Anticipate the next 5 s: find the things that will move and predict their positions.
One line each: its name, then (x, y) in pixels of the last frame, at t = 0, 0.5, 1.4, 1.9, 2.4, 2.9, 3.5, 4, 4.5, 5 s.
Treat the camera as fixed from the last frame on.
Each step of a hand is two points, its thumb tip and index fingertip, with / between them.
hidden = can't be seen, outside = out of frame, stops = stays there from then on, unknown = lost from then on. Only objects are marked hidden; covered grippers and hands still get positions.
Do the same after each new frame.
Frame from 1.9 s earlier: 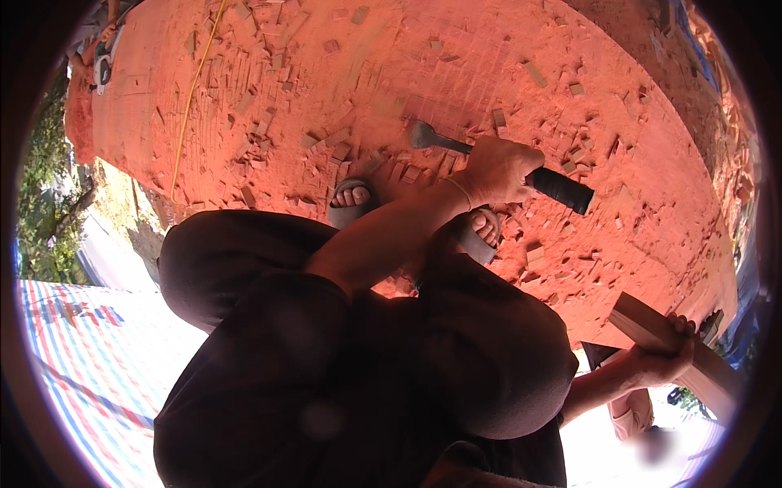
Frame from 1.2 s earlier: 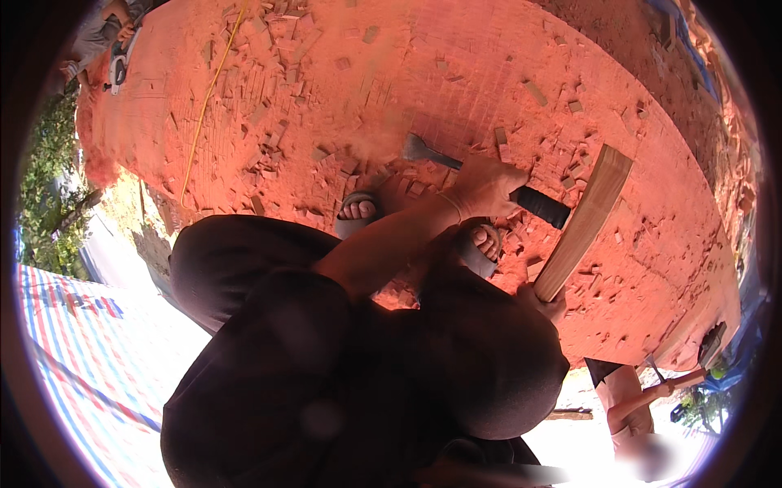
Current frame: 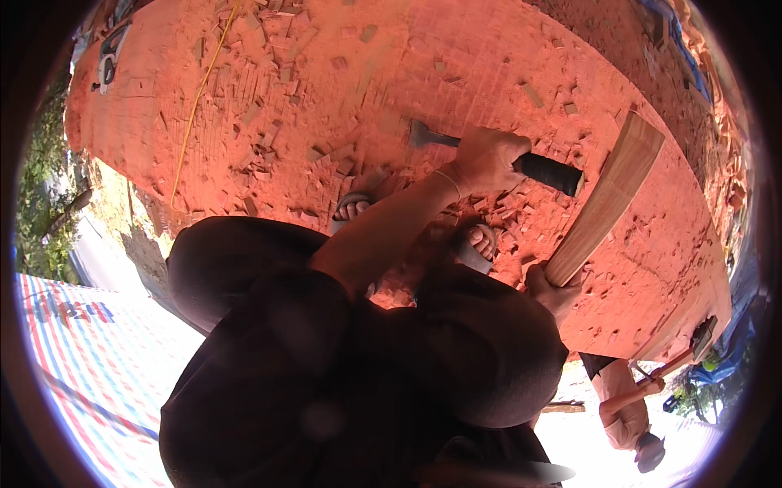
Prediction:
flat chisel with black taped handle: (496, 156) (495, 153) (493, 188) (499, 147) (491, 144) (483, 144) (478, 143) (481, 166) (471, 164) (474, 158)
long wooden beam mallet: (599, 212) (591, 196) (640, 287) (641, 272) (693, 329) (690, 331) (653, 296) (644, 273) (568, 206) (625, 264)
left hand: (523, 173)/(514, 161) (520, 172)/(514, 163) (511, 208)/(512, 192) (525, 164)/(518, 152) (515, 158)/(509, 147) (508, 162)/(502, 150) (500, 162)/(495, 147) (507, 183)/(501, 170) (499, 175)/(492, 162) (501, 175)/(489, 160)
right hand: (562, 272)/(571, 268) (578, 268)/(580, 260) (593, 299)/(594, 294) (600, 261)/(605, 254) (686, 293)/(682, 281) (678, 299)/(674, 288) (606, 262)/(607, 256) (597, 291)/(604, 282) (542, 270)/(550, 265) (587, 263)/(594, 253)

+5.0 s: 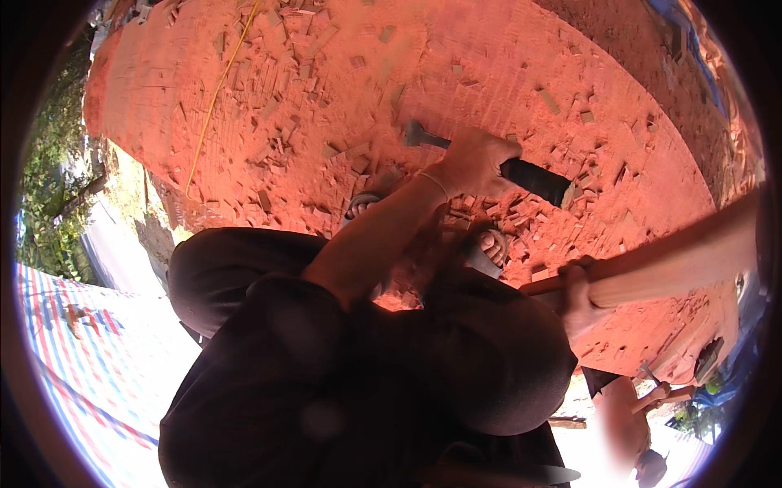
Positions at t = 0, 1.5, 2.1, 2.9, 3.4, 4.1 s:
flat chisel with black taped handle: (489, 162) (477, 159) (476, 147) (472, 146) (482, 150) (498, 134)
long wooden beam mallet: (635, 276) (684, 309) (626, 217) (681, 305) (685, 317) (646, 277)
left hand: (515, 180)/(503, 165) (501, 173)/(495, 162) (502, 161)/(492, 150) (499, 158)/(487, 149) (507, 167)/(500, 152) (523, 151)/(513, 134)
right hand: (598, 273)/(605, 264) (657, 298)/(656, 289) (572, 275)/(582, 270) (653, 266)/(647, 256) (664, 301)/(656, 292) (597, 260)/(601, 254)

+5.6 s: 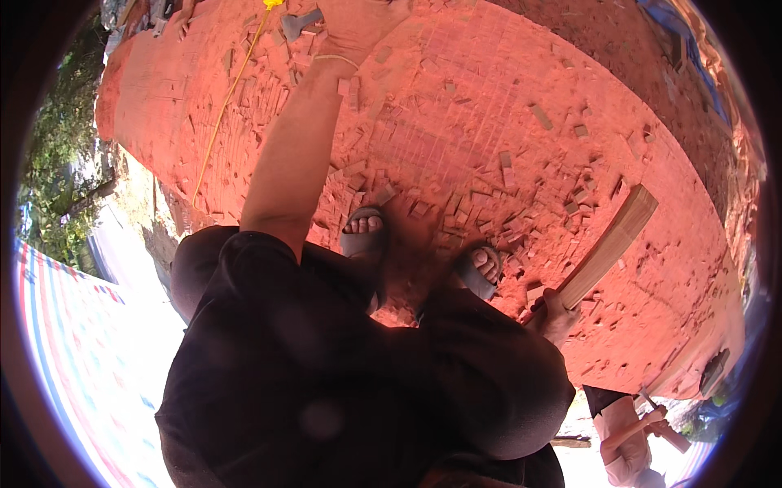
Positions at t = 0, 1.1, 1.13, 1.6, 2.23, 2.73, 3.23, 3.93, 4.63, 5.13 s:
flat chisel with black taped handle: (354, 7) (481, 150) (482, 148) (473, 147) (426, 147) (502, 113) (508, 130) (505, 120) (504, 117) (491, 127)
long wooden beam mallet: (599, 260) (688, 346) (690, 353) (595, 223) (531, 227) (682, 338) (678, 274) (685, 287) (703, 280) (717, 337)
left hand: outside (505, 167)/(498, 149) (507, 167)/(498, 149) (497, 165)/(490, 152) (450, 159)/(444, 148) (526, 126)/(523, 117) (529, 149)/(530, 135) (529, 133)/(527, 122) (524, 133)/(523, 121) (515, 139)/(513, 125)
right hand: (550, 288)/(557, 290) (669, 334)/(668, 320) (678, 338)/(678, 322) (544, 270)/(554, 263) (504, 287)/(516, 278) (664, 327)/(671, 311) (658, 272)/(658, 255) (662, 275)/(663, 270) (701, 243)/(695, 227) (714, 312)/(712, 302)

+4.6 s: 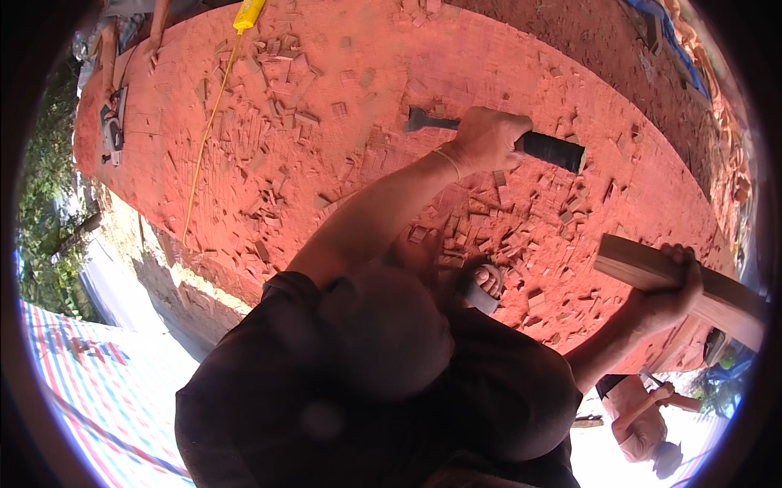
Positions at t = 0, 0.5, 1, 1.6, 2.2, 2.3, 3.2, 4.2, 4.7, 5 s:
flat chisel with black taped handle: (497, 137) (486, 150) (487, 153) (493, 145) (487, 155) (487, 153) (469, 153) (472, 143) (462, 139) (469, 141)
long wooden beam mallet: (696, 288) (711, 331) (719, 332) (716, 322) (640, 247) (680, 320) (571, 208) (666, 282) (662, 273) (707, 285)
left hand: (518, 151)/(517, 140) (510, 160)/(508, 147) (512, 166)/(505, 154) (517, 155)/(510, 146) (511, 170)/(501, 159) (511, 170)/(502, 160) (495, 171)/(487, 157) (499, 158)/(491, 147) (489, 155)/(479, 143) (492, 152)/(483, 143)
right hand: (694, 254)/(688, 238) (708, 310)/(706, 298) (737, 327)/(737, 301) (728, 319)/(727, 296) (585, 293)/(594, 287) (663, 305)/(663, 291) (536, 265)/(546, 262) (645, 270)/(641, 263) (625, 278)/(625, 268) (732, 271)/(725, 243)

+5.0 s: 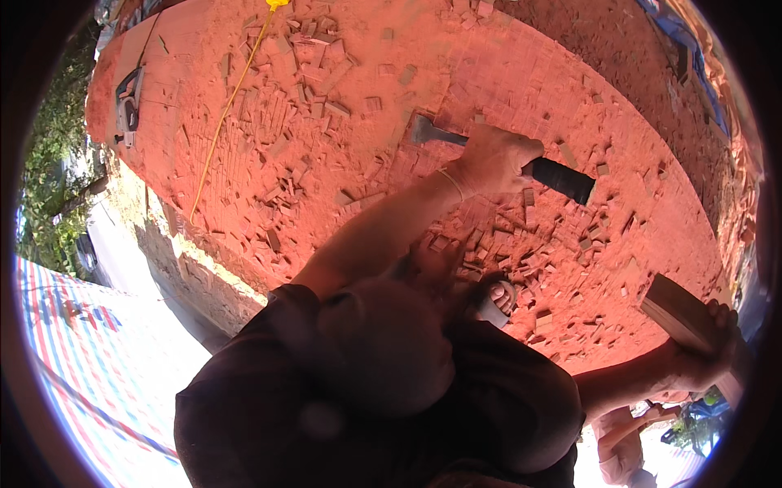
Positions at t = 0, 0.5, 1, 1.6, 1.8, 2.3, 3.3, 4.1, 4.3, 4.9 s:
flat chisel with black taped handle: (506, 157) (498, 154) (477, 182) (495, 181) (493, 185) (485, 179) (471, 197) (475, 192) (469, 195) (468, 199)
long wooden beam mallet: (709, 335) (697, 343) (644, 285) (677, 354) (673, 348) (695, 353) (629, 296) (576, 226) (630, 258) (577, 227)
left hand: (527, 172)/(521, 162) (522, 165)/(514, 155) (495, 196)/(495, 182) (518, 195)/(514, 182) (515, 199)/(507, 186) (507, 192)/(500, 181) (489, 212)/(484, 197) (500, 214)/(491, 199) (495, 207)/(485, 192) (492, 215)/(484, 201)
right hand: (732, 328)/(731, 299) (708, 327)/(702, 311) (591, 305)/(592, 305) (666, 341)/(664, 327) (682, 325)/(676, 302) (706, 328)/(704, 304) (574, 319)/(575, 321) (538, 296)/(551, 286) (566, 305)/(574, 299) (545, 304)/(557, 296)

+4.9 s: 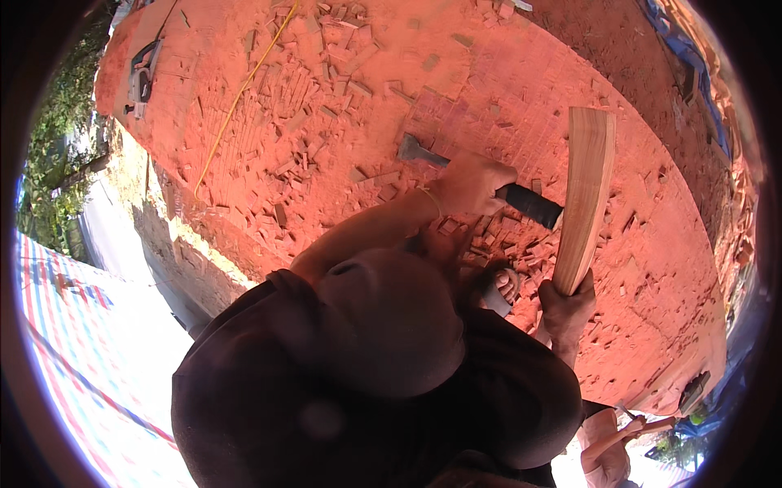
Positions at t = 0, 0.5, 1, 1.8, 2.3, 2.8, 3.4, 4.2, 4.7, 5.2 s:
flat chisel with black taped handle: (481, 182) (479, 179) (476, 179) (471, 167) (469, 163) (461, 158) (461, 177) (495, 153) (485, 148) (479, 140)
long wooden beam mallet: (583, 217) (618, 234) (630, 281) (644, 314) (681, 316) (677, 328) (668, 295) (699, 348) (686, 350) (659, 307)
left hand: (503, 199)/(496, 185) (499, 199)/(490, 184) (497, 200)/(489, 185) (496, 183)/(482, 172) (493, 178)/(480, 166) (483, 172)/(476, 162) (481, 196)/(480, 184) (519, 169)/(509, 155) (512, 162)/(499, 150) (505, 156)/(495, 145)
right hand: (550, 291)/(561, 284) (551, 274)/(564, 267) (586, 272)/(592, 268) (628, 282)/(627, 272) (697, 289)/(695, 263) (674, 310)/(665, 296) (635, 283)/(635, 278) (719, 343)/(717, 320) (691, 337)/(689, 315) (623, 298)/(626, 290)

